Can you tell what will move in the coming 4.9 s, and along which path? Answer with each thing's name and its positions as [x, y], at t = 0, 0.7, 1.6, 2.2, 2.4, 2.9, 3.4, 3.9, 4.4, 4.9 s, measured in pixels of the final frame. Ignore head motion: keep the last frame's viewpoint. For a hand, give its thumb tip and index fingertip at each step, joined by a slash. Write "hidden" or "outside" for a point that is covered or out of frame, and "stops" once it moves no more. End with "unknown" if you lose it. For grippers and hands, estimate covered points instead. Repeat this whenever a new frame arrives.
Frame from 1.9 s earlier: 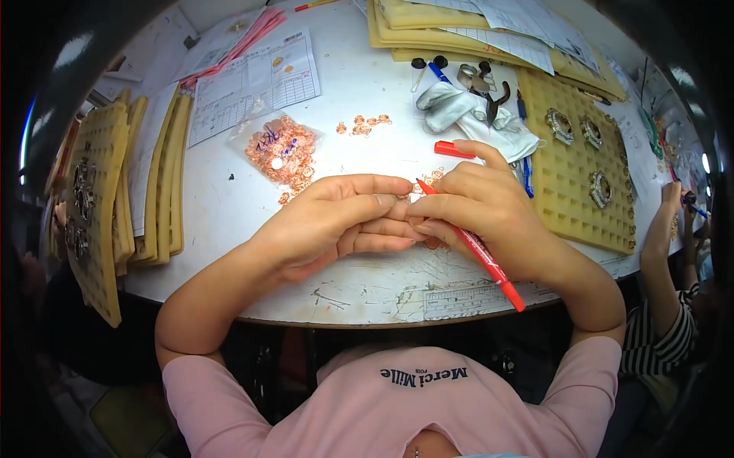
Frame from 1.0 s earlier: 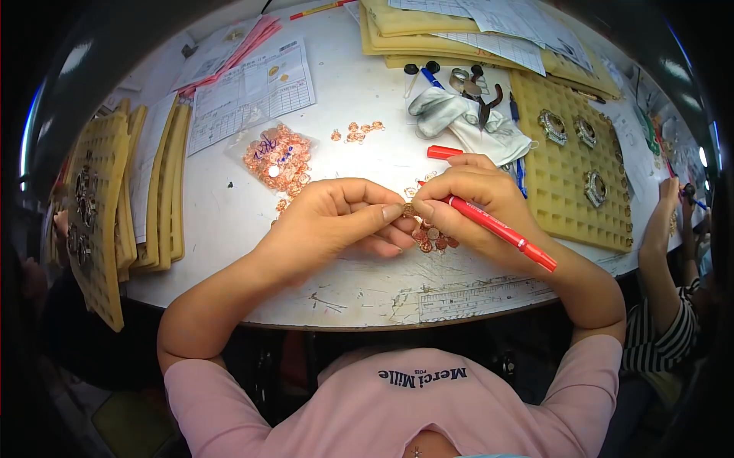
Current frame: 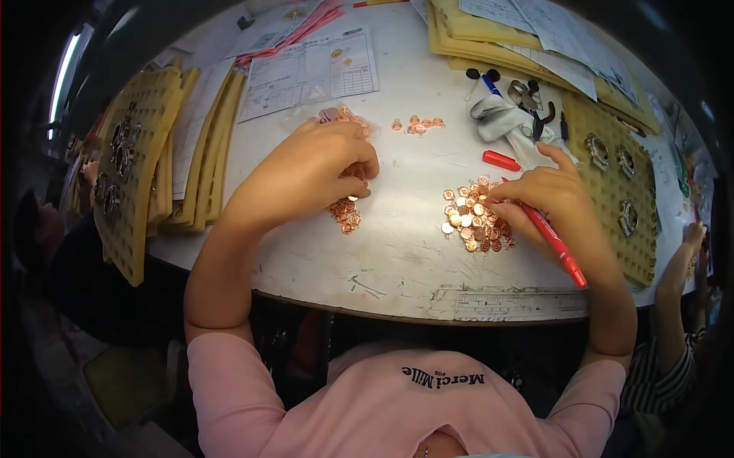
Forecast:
red marker pen: [548, 235] [537, 238] [520, 242] [505, 244] [514, 242] [535, 237] [525, 239] [504, 253] [516, 243] [521, 238]
small rose-gold disc: hidden [405, 177] [449, 207] [453, 213] hidden hidden hidden hidden hidden hidden
small rose-gold disc: hidden hidden hidden hidden hidden hidden [411, 181] [459, 220] [460, 211] [456, 205]
left hand: [361, 182]/[360, 169] [394, 182]/[386, 177] [440, 217]/[450, 175] [441, 221]/[452, 175] [428, 191]/[440, 154] [358, 163]/[356, 153] [414, 184]/[412, 176] [449, 217]/[457, 182] [446, 211]/[458, 209] [441, 198]/[456, 208]
right hand: [502, 207]/[499, 196] [490, 208]/[491, 197] [472, 221]/[469, 195] [458, 231]/[453, 200] [470, 226]/[473, 209] [494, 214]/[494, 195] [486, 215]/[483, 194] [457, 233]/[452, 210] [466, 223]/[468, 206] [466, 222]/[467, 199]

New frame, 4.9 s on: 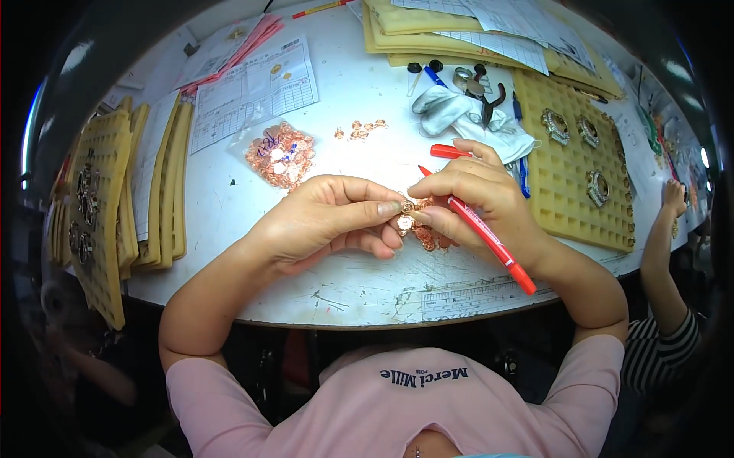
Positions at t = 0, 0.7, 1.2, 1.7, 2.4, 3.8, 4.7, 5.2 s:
red marker pen: [481, 230] [481, 230] [478, 235] [483, 233] [487, 230] [496, 217] [481, 249] [494, 227]
small rose-gold disc: [405, 222] [405, 226] [402, 226] [398, 244] [402, 242] [400, 243] [414, 221] [412, 212]
left hand: [390, 202]/[409, 210] [390, 203]/[407, 211] [392, 204]/[413, 211] [405, 215]/[417, 229] [401, 205]/[423, 226] [397, 205]/[423, 220] [398, 223]/[419, 213] [399, 219]/[416, 226]
right hand: [420, 222]/[417, 199] [418, 219]/[419, 202] [418, 215]/[418, 201] [420, 214]/[413, 201] [423, 209]/[412, 202] [434, 196]/[425, 187] [428, 226]/[424, 214] [431, 206]/[424, 200]

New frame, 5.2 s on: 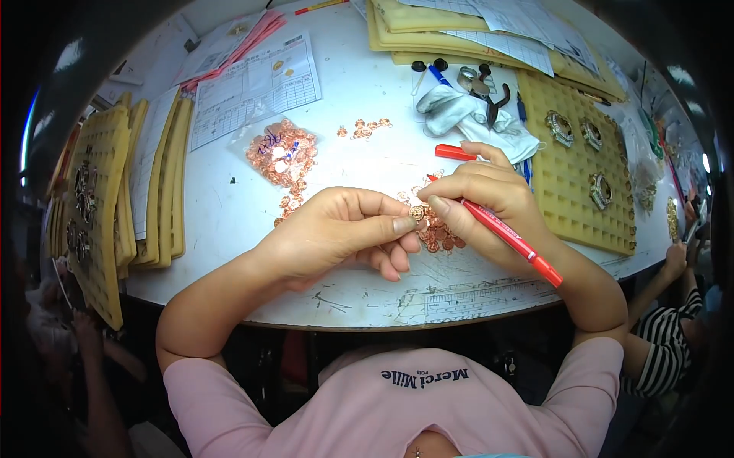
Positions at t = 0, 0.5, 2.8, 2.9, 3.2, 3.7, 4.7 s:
red marker pen: [499, 230] [493, 231] [486, 230] [486, 230] [488, 228] [484, 240] [500, 236]
left hand: [404, 220]/[420, 228] [406, 222]/[420, 227] [394, 218]/[400, 185] [394, 219]/[401, 185] [395, 222]/[402, 184] [394, 222]/[404, 186] [343, 188]/[350, 168]
right hand: [435, 208]/[428, 201] [437, 216]/[423, 198] [441, 211]/[436, 193] [441, 211]/[435, 193] [445, 205]/[433, 191] [435, 227]/[423, 205] [458, 217]/[455, 205]

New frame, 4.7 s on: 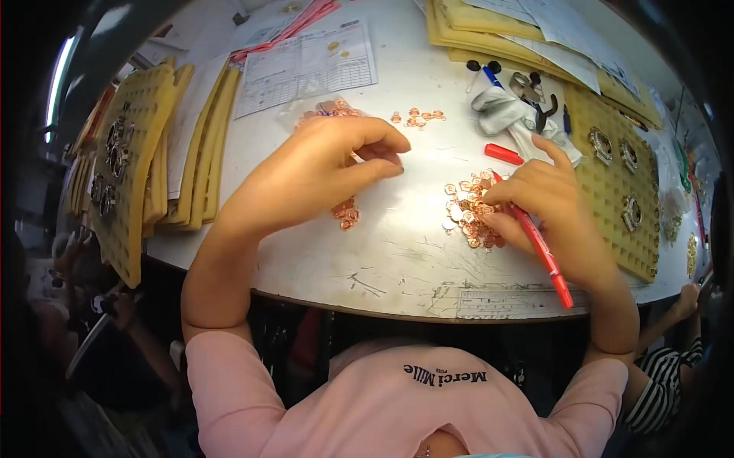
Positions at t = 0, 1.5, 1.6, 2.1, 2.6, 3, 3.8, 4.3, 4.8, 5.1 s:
red marker pen: [537, 240] [534, 230] [535, 230] [524, 237] [508, 242] [510, 241] [508, 240] [511, 243] [508, 241] [522, 237]
small rose-gold disc: hidden [445, 203] [449, 205] [450, 210] [459, 215] [464, 213] [460, 215] [464, 215] [464, 213] hidden
left hand: [391, 173]/[399, 154] [438, 215]/[450, 175] [443, 216]/[452, 174] [444, 219]/[450, 180] [441, 219]/[452, 183] [439, 214]/[453, 179] [440, 213]/[452, 177] [443, 214]/[455, 177] [443, 210]/[455, 172] [350, 124]/[352, 111]
right hand: [498, 216]/[498, 203] [481, 197]/[478, 182] [484, 199]/[484, 182] [477, 211]/[476, 188] [462, 233]/[461, 212] [459, 233]/[470, 207] [458, 237]/[468, 209] [459, 237]/[472, 210] [460, 230]/[470, 209] [486, 222]/[491, 201]

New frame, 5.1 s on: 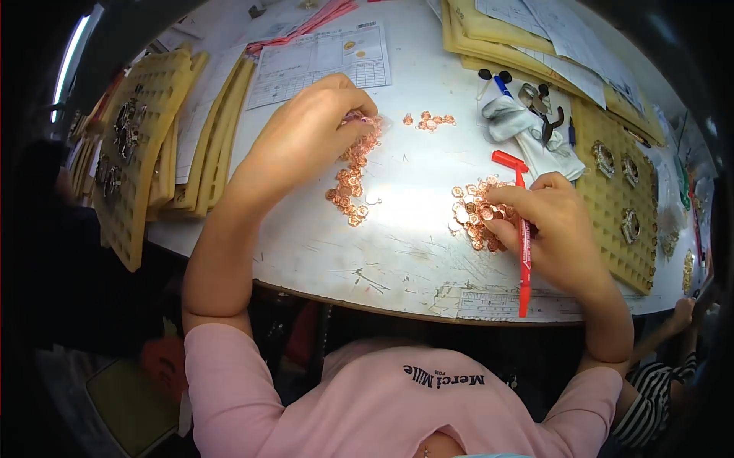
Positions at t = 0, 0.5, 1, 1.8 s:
red marker pen: [524, 242] [518, 238] [509, 244] [509, 249]
small rose-gold disc: hidden hidden [447, 189] [469, 209]
left hand: [364, 122]/[367, 110] [364, 147]/[357, 146] [444, 185]/[440, 194] [455, 212]/[466, 212]
right hand: [491, 226]/[496, 205] [484, 222]/[493, 197] [465, 234]/[477, 203] [469, 225]/[477, 206]

